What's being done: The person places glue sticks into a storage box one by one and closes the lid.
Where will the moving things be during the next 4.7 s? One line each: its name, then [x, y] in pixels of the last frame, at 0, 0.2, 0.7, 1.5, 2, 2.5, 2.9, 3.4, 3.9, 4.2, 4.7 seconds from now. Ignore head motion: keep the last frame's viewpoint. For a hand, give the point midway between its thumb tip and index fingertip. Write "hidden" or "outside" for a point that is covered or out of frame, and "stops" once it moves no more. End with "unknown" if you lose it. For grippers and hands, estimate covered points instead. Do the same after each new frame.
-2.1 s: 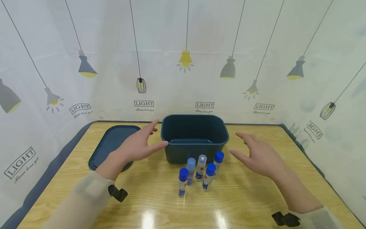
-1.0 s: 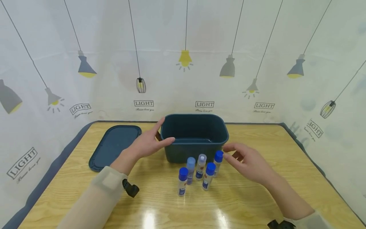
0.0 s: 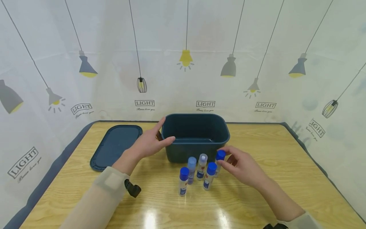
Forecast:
glue stick with dark blue cap: [219, 161] [221, 160] [233, 145] [215, 120] [204, 127] [200, 127] [188, 129] [183, 131] [183, 131] [182, 131] [178, 129]
right hand: [217, 157] [218, 155] [232, 137] [217, 114] [206, 119] [198, 121] [187, 123] [183, 125] stops

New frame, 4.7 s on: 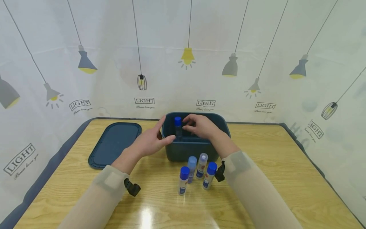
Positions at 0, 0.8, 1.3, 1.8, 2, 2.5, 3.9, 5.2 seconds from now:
glue stick with dark blue cap: [209, 176] [209, 176] [209, 176] [209, 176] [209, 176] [209, 176] [212, 174] [217, 132]
right hand: [184, 125] [184, 125] [192, 116] [208, 135] [212, 143] [211, 162] [211, 164] [218, 123]

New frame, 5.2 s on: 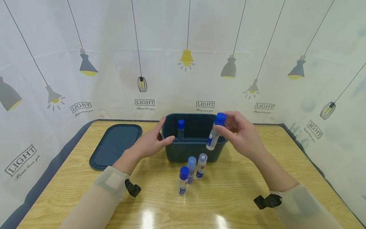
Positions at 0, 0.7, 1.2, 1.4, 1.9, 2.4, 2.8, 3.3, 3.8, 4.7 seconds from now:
glue stick with dark blue cap: [216, 132] [211, 123] [197, 126] [194, 127] [194, 130] stops
right hand: [217, 123] [210, 114] [196, 120] [194, 121] [194, 125] [194, 125] [195, 118] [202, 116] [209, 135] [202, 159]

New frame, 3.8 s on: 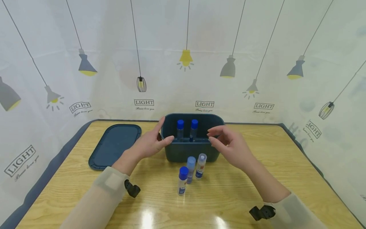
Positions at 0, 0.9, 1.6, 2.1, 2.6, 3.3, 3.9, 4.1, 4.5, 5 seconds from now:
glue stick with clear cap: [201, 165] [201, 166] [200, 166] [203, 166] [211, 158] [219, 135] [219, 117] [216, 117] [211, 123] [207, 126]
right hand: [208, 135] [202, 159] [201, 162] [203, 160] [210, 153] [220, 126] [220, 111] [216, 111] [211, 116] [207, 121]

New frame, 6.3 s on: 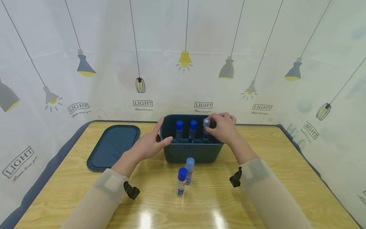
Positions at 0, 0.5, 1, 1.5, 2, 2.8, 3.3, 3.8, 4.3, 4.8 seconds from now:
right hand: [206, 124] [206, 125] [205, 125] [205, 125] [206, 125] [206, 122] [214, 111] [206, 139] [195, 159] [190, 165]

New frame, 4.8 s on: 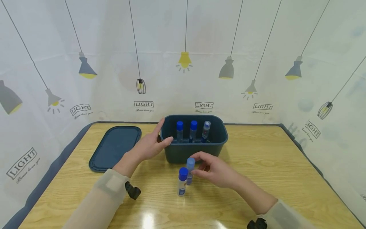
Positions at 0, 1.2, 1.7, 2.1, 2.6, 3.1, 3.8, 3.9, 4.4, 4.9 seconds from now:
glue stick with light blue cap: [190, 171] [196, 168] [206, 149] [209, 127] [205, 125] [192, 131] [183, 132] [183, 133] [184, 135] [184, 137]
right hand: [190, 165] [196, 162] [208, 144] [212, 122] [205, 117] [193, 126] [183, 128] [183, 129] [184, 133] [184, 135]

